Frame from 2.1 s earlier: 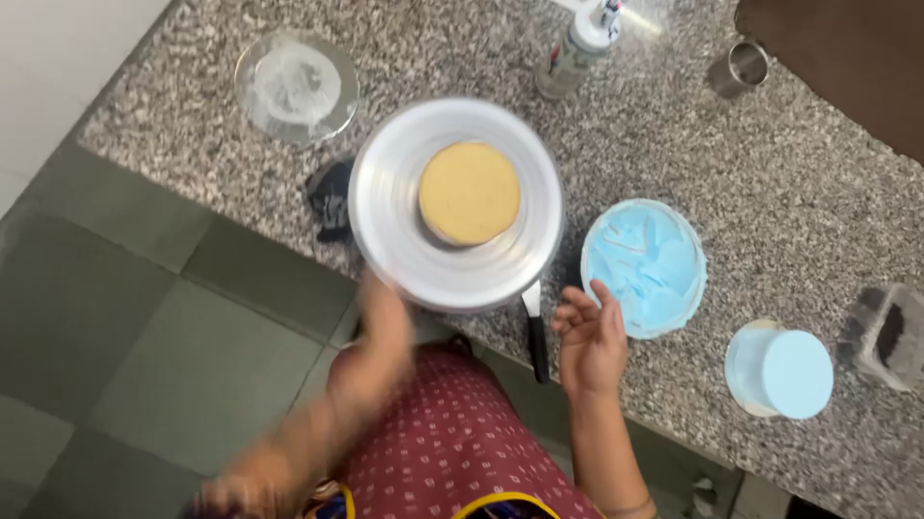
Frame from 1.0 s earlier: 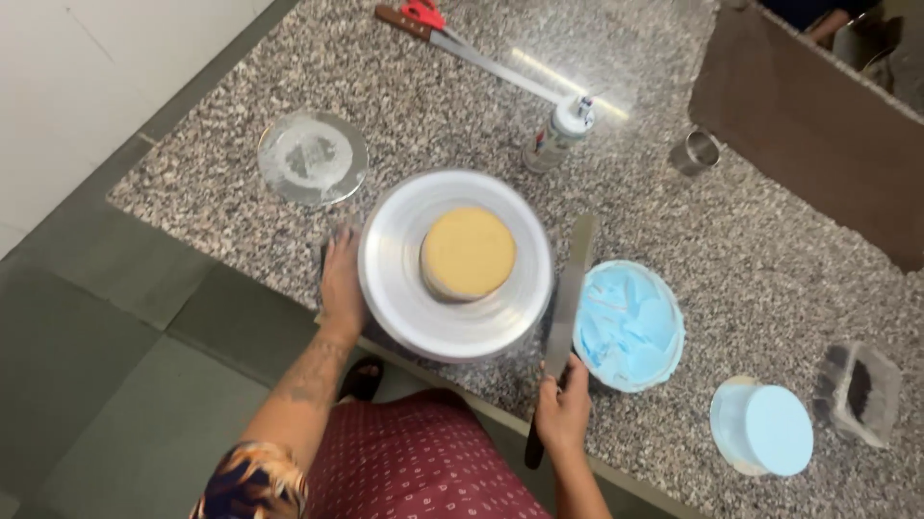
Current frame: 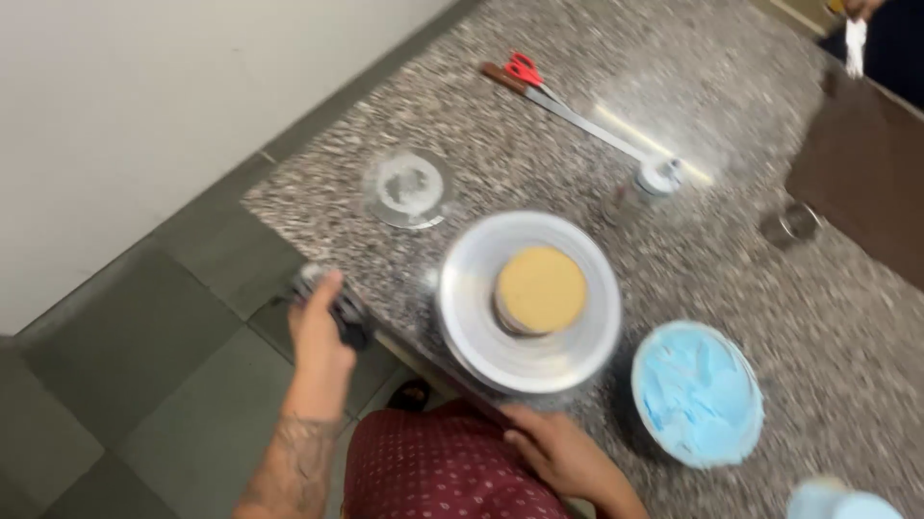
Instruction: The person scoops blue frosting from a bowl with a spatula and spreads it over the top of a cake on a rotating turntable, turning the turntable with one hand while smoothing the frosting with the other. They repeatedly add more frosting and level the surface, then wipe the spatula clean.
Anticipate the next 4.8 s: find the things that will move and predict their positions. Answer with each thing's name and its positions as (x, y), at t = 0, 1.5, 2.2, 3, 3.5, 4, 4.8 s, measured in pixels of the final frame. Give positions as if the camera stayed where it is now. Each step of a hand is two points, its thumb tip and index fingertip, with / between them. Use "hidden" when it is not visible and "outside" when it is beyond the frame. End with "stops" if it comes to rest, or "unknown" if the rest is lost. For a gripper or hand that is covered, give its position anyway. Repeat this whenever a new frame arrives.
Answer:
long metal spatula with black handle: hidden (850, 355) (687, 386) (688, 381) (677, 390) (642, 401) hidden
bowl of blue frosting: (696, 394) (673, 296) (725, 296) (740, 298) (750, 310) (756, 321) (675, 329)
dark cloth: (332, 306) (330, 176) stops
left hand: (336, 276)/(323, 272) (647, 236)/(647, 232) (648, 236)/(652, 230) (655, 231)/(660, 226) (682, 250)/(687, 246) (684, 254)/(688, 251) (645, 275)/(646, 269)
right hand: (509, 436)/(496, 414) (796, 370)/(758, 313) (674, 415)/(672, 366) (653, 415)/(659, 373) (655, 416)/(667, 375) (640, 431)/(653, 393) unknown

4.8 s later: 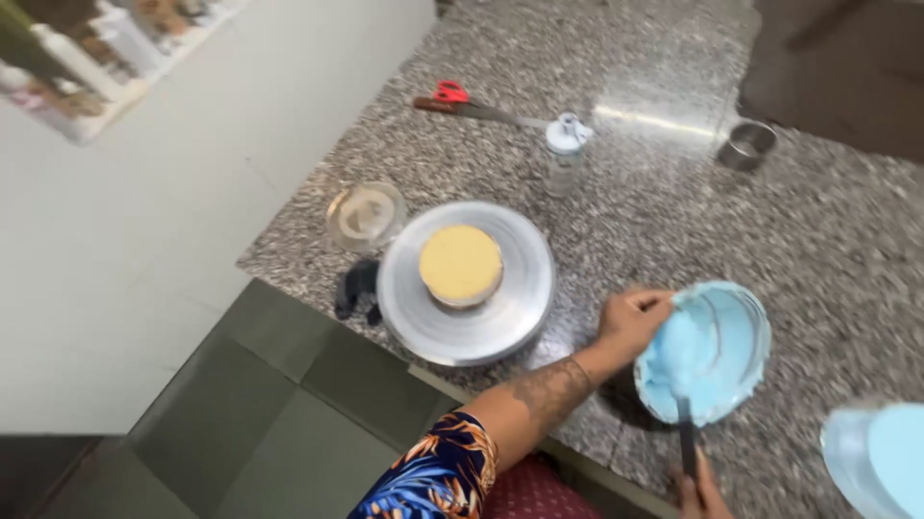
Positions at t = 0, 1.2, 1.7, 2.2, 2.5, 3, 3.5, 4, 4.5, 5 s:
long metal spatula with black handle: hidden (669, 455) (651, 444) (599, 345) (598, 343) (762, 453) (677, 477) (654, 388) (712, 394) outside
bowl of blue frosting: (702, 353) (699, 324) (684, 318) (654, 355) (654, 355) (689, 326) (718, 329) (675, 314) stops
left hand: (670, 305)/(670, 299) (634, 269)/(635, 264) (600, 278)/(612, 274) (613, 381)/(621, 377) (604, 381)/(612, 375) (617, 360)/(613, 354) (627, 374)/(620, 356) (651, 426)/(650, 416) (631, 393)/(654, 411) (624, 386)/(669, 414)

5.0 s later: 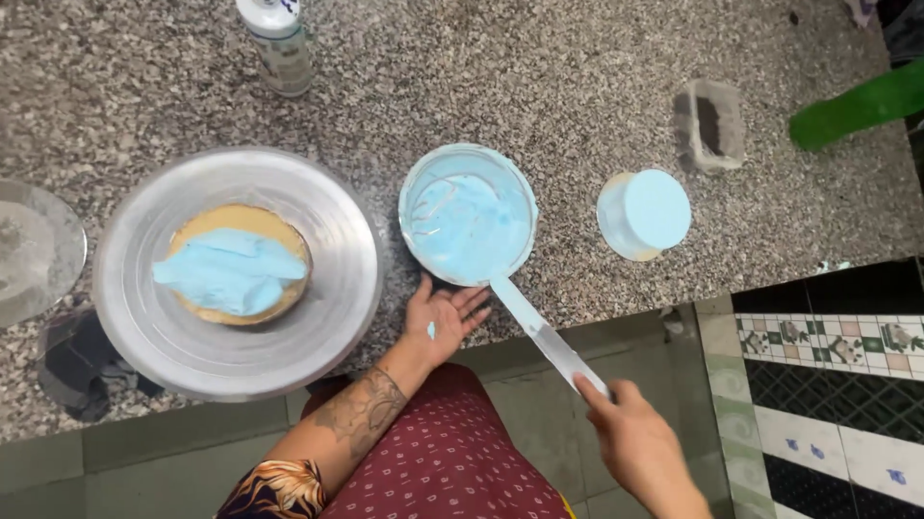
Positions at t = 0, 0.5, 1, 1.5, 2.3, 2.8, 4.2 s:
long metal spatula with black handle: (575, 369) (525, 370) (443, 294) (490, 256) (523, 314) (560, 248) hidden
dark cloth: (78, 363) (78, 363) (78, 363) (78, 363) (78, 363) (78, 363) (63, 402)
left hand: (425, 273)/(471, 278) (404, 273)/(444, 278) (358, 222)/(354, 148) (373, 244)/(392, 233) (381, 231)/(430, 240) (367, 231)/(426, 232) (172, 379)/(122, 380)
right hand: (593, 413)/(574, 371) (533, 389)/(523, 383) (468, 330)/(459, 335) (491, 291)/(489, 264) (538, 360)/(534, 325) (581, 254)/(550, 227) unknown

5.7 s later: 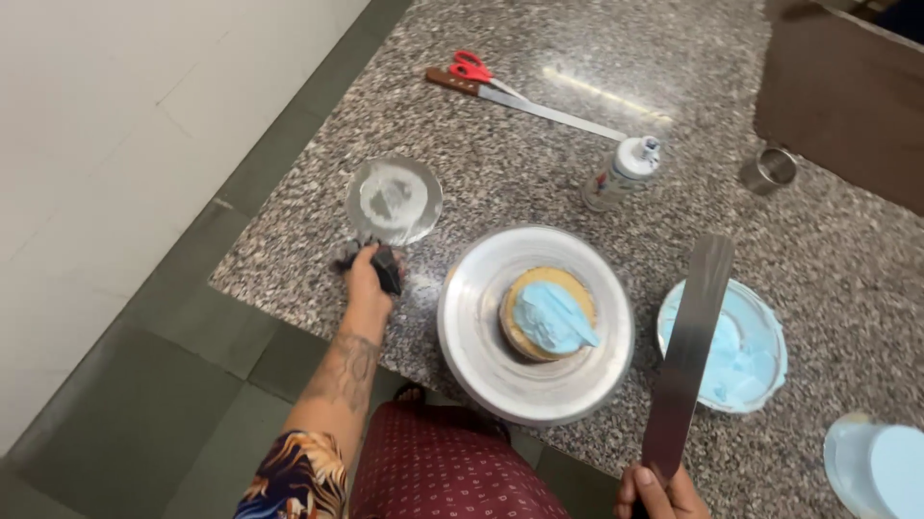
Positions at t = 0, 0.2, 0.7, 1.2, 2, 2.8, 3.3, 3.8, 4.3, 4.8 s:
long metal spatula with black handle: (668, 425) (703, 453) (698, 428) (659, 451) (650, 447) (687, 410) (673, 426) (728, 421) (694, 422) (672, 442)
round metal turntable: (536, 324) (536, 324) (536, 325) (557, 329) (548, 332) (547, 323) stops
round yellow sponge cake: (549, 313) (549, 313) (554, 319) (573, 325) (564, 330) (563, 317) (563, 316) (569, 323) stops
dark cloth: (375, 265) (395, 248) (432, 298) stops
left hand: (374, 244)/(381, 248) (411, 239)/(395, 233) (457, 315)/(465, 306) (463, 329)/(478, 333) (476, 377)/(485, 373) (428, 314)/(475, 340) (440, 323)/(487, 342) (453, 331)/(494, 352) (443, 318)/(479, 332) (446, 330)/(495, 350)
right hand: (641, 473)/(635, 466) (667, 487)/(673, 452) (693, 498)/(709, 453) (693, 515)/(676, 455) (682, 502)/(667, 445) (686, 479)/(678, 430) (693, 488)/(663, 432) (727, 489)/(705, 433) (691, 489)/(682, 437) (694, 508)/(669, 454)

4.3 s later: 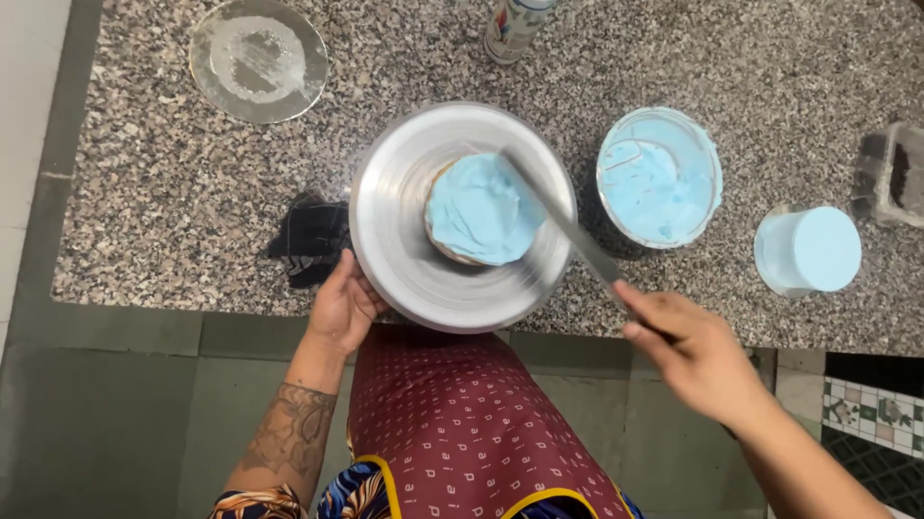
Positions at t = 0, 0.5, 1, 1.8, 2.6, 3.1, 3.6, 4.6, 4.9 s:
long metal spatula with black handle: (614, 283) (597, 308) (601, 297) (638, 299) (576, 328) (581, 324) (573, 335) (575, 328) (568, 331)
round yellow sponge cake: (484, 209) (477, 212) (465, 198) (468, 213) (465, 203) (466, 215) (463, 210) (468, 200) (470, 193)
left hand: (337, 253)/(386, 252) (344, 265)/(408, 267) (350, 254)/(403, 248) (347, 253)/(390, 257) (352, 261)/(414, 261) (369, 279)/(415, 280) (332, 243)/(375, 239) (323, 239)/(384, 236) (342, 243)/(392, 235)
right hand: (620, 347)/(605, 301) (626, 362)/(595, 321) (624, 365)/(592, 322) (643, 363)/(627, 318) (603, 374)/(587, 326) (630, 362)/(591, 325) (610, 373)/(584, 334) (606, 373)/(583, 330) (603, 371)/(580, 328)

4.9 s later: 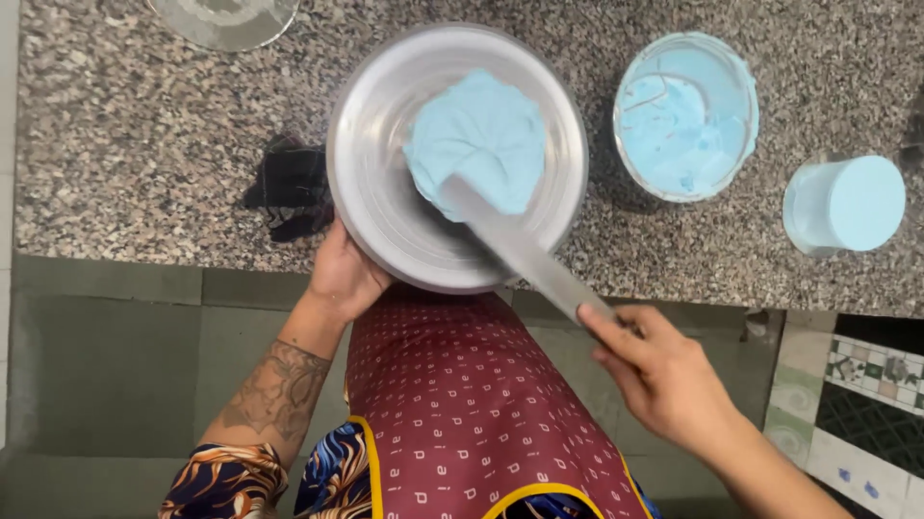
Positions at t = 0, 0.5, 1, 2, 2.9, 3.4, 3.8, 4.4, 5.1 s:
long metal spatula with black handle: (577, 300) (578, 290) (590, 278) (561, 289) (663, 333) (652, 313) (658, 281) (592, 293) (597, 306)
round metal turntable: (458, 159) (454, 159) (460, 168) (456, 179) (363, 148) stops
round yellow sponge cake: (475, 147) (473, 153) (476, 162) (479, 166) (368, 132) stops
bowl of blue frosting: (684, 117) (684, 117) (684, 117) (684, 117) (684, 117) (742, 131) (911, 136) outside outside
left hand: (329, 199)/(386, 190) (303, 183)/(368, 172) (365, 163)/(380, 157) (319, 242)/(368, 233) (546, 202)/(548, 199) (534, 175)/(525, 171) (545, 181)/(530, 176) (555, 187)/(541, 190) (557, 192)/(547, 191)
right hand: (613, 343)/(591, 297) (606, 341)/(586, 294) (609, 336)/(600, 287) (585, 348)/(571, 298) (658, 358)/(654, 328) (662, 350)/(671, 319) (671, 319)/(669, 276) (609, 314)/(609, 280) (625, 341)/(625, 308)

